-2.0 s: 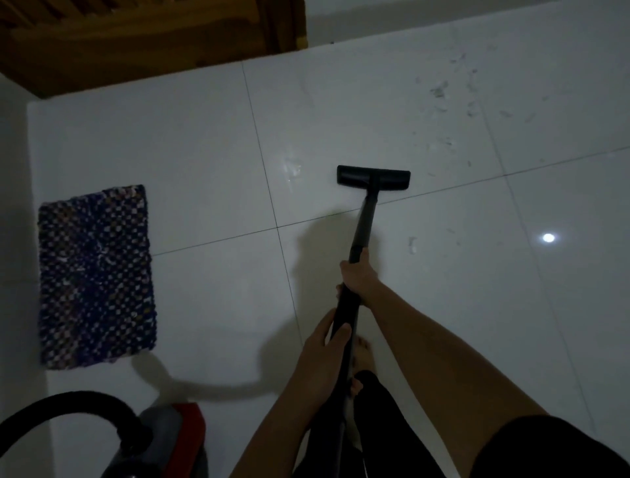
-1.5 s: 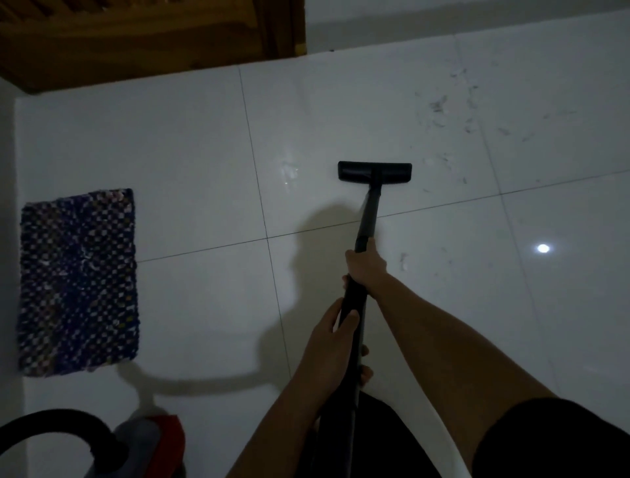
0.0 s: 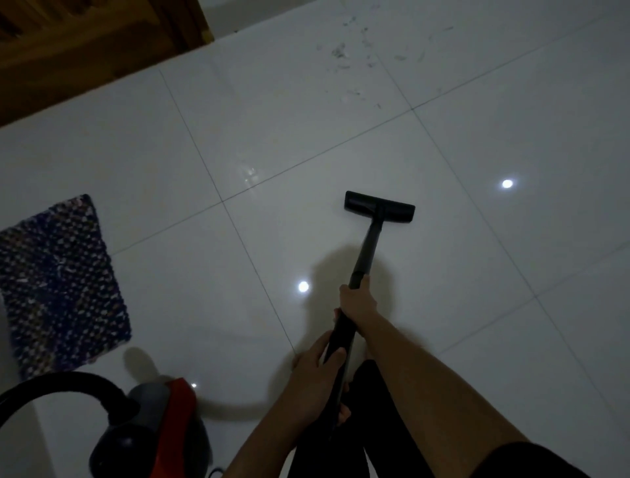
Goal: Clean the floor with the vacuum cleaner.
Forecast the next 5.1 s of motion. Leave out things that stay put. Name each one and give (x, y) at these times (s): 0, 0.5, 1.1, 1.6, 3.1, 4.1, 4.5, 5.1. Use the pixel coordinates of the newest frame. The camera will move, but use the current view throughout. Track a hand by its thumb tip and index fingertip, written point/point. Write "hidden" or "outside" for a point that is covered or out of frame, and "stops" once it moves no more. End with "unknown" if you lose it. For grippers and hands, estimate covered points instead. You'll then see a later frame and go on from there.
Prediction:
black vacuum wand with floor nozzle and hose: (354, 286) (435, 289) (422, 218) (351, 215) (331, 137) (321, 35) outside outside
left hand: (343, 346)/(342, 324) (432, 336)/(427, 318) (427, 255)/(419, 244) (346, 262)/(339, 250) (329, 159)/(327, 146) (315, 43)/(311, 51) (337, 0)/(330, 13) outside
right hand: (343, 289)/(367, 272) (417, 288)/(440, 278) (404, 223)/(423, 209) (337, 228)/(355, 210) (322, 153)/(340, 143) (313, 56)/(330, 50) (329, 16)/(345, 14) outside

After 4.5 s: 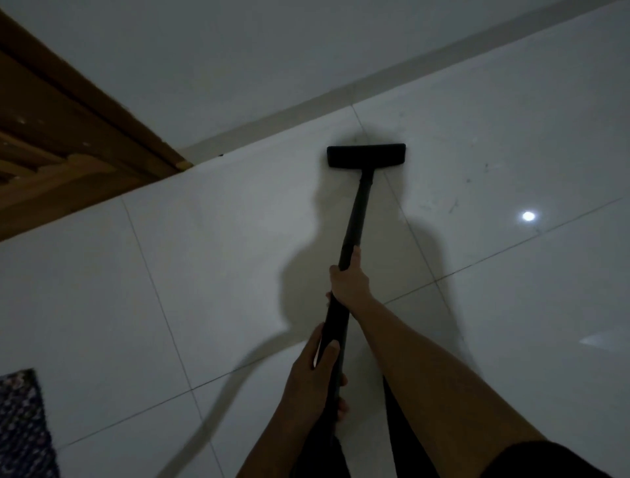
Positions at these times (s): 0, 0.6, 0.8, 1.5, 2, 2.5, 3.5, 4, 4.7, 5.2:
black vacuum wand with floor nozzle and hose: (345, 264) (398, 202) (402, 193) (457, 161) (483, 172) (469, 213) (392, 336) (470, 283) (554, 227) (593, 260)
left hand: (338, 341)/(329, 318) (401, 259)/(387, 243) (407, 247)/(398, 233) (465, 201)/(446, 188) (492, 215)/(483, 198) (475, 270)/(494, 255) (371, 422)/(369, 382) (473, 354)/(479, 332) (567, 278)/(551, 257) (601, 310)/(598, 294)
right hand: (332, 267)/(355, 244) (381, 205)/(402, 188) (385, 197)/(407, 181) (437, 164)/(458, 151) (460, 177)/(477, 167) (440, 220)/(462, 209) (375, 325)/(403, 311) (442, 276)/(464, 266) (522, 226)/(540, 218) (558, 255)/(575, 252)

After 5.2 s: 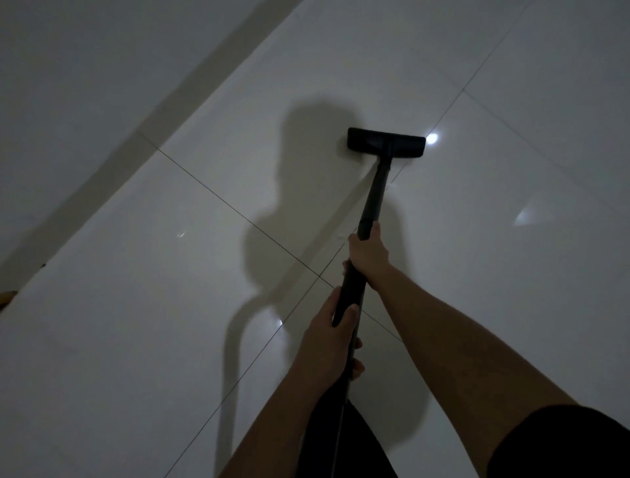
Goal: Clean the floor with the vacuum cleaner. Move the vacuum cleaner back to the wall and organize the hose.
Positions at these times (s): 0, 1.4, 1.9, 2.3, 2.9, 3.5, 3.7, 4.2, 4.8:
black vacuum wand with floor nozzle and hose: (364, 237) (275, 438) (339, 469) outside outside outside outside outside outside
left hand: (356, 302)/(358, 281) outside outside outside outside outside outside outside outside
right hand: (352, 235)/(373, 220) (272, 410)/(305, 382) (327, 435)/(353, 405) (308, 474)/(337, 440) outside outside outside outside outside

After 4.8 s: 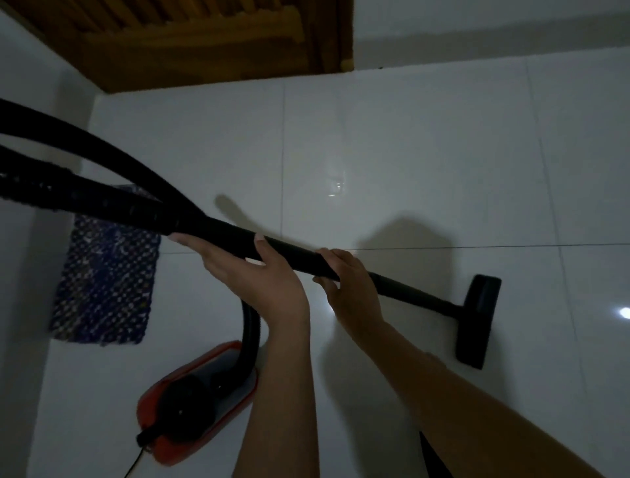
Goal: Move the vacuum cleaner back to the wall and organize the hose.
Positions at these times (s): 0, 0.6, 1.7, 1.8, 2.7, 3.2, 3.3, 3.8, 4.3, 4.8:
black vacuum wand with floor nozzle and hose: (266, 250) (89, 381) (127, 392) (136, 381) (144, 371) (128, 378) (129, 377) (115, 377) (115, 382) (108, 391)
red and grey vacuum cleaner canister: (195, 402) (195, 402) (195, 402) (195, 402) (195, 402) (195, 402) (195, 402) (197, 391) (199, 386) (200, 386)
left hand: (259, 231)/(174, 236) (58, 382)/outside (100, 397)/(23, 448) (102, 400)/(26, 454) (118, 373)/(33, 439) (105, 383)/(18, 454) (108, 386)/(25, 449) (124, 456)/(116, 449) (136, 448)/(131, 439) (145, 453)/(141, 437)
right hand: (316, 273)/(320, 247) (156, 374)/(154, 349) (165, 357)/(144, 355) (160, 324)/(145, 307) (162, 374)/(123, 325) (147, 375)/(113, 333) (149, 374)/(113, 336) (140, 380)/(104, 341) (135, 387)/(97, 350) (126, 395)/(86, 361)

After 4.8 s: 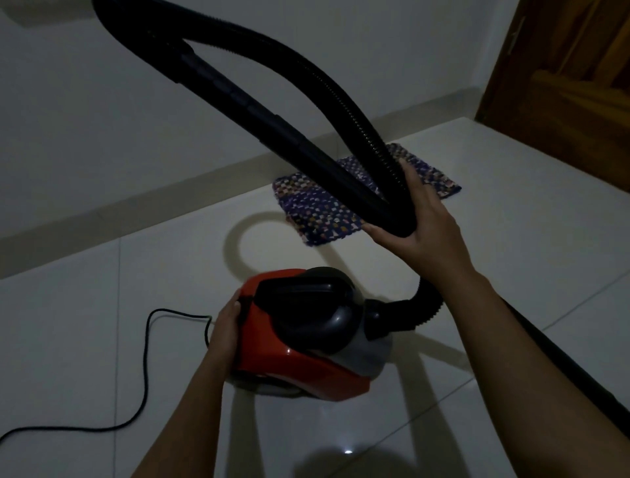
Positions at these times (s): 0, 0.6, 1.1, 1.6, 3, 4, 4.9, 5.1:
black vacuum wand with floor nozzle and hose: (364, 202) (361, 201) (362, 200) (366, 200) (381, 142) outside outside outside
red and grey vacuum cleaner canister: (307, 330) (311, 329) (313, 331) (313, 332) (302, 316) (286, 93) (329, 119) (325, 133)
left hand: (245, 303)/(255, 290) (245, 303)/(244, 287) (249, 300)/(253, 284) (249, 300)/(249, 284) (307, 265)/(319, 238) (288, 75)/(290, 54) (313, 98)/(310, 83) (310, 112)/(306, 98)
right hand: (365, 225)/(403, 155) (361, 221)/(399, 152) (365, 223)/(401, 155) (366, 224)/(408, 155) (375, 175)/(427, 83) outside outside outside

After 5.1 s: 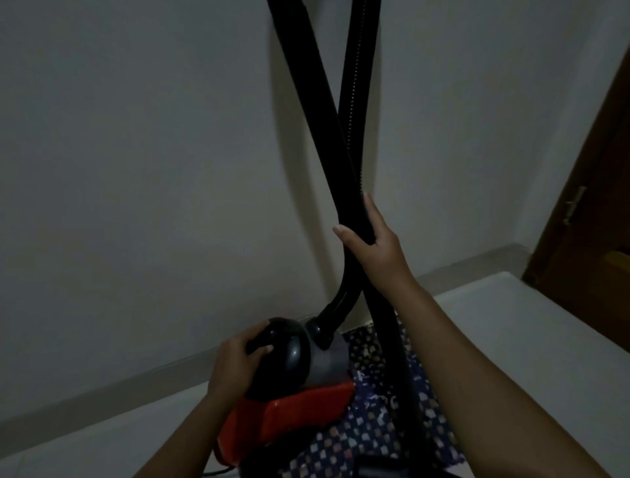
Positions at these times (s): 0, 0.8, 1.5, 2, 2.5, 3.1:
black vacuum wand with floor nozzle and hose: (352, 212) (365, 233) (352, 223) (330, 236) (328, 236) (334, 245)
red and grey vacuum cleaner canister: (285, 394) (301, 391) (298, 391) (297, 396) stops
left hand: (269, 351)/(269, 323) (313, 346)/(317, 326) (313, 344)/(314, 322) (309, 337)/(308, 320) (308, 339)/(310, 320) (304, 344)/(308, 325)
right hand: (334, 227)/(362, 189) (355, 245)/(376, 204) (345, 206)/(371, 166) (318, 237)/(351, 194) (320, 236)/(347, 197) (327, 262)/(343, 226)

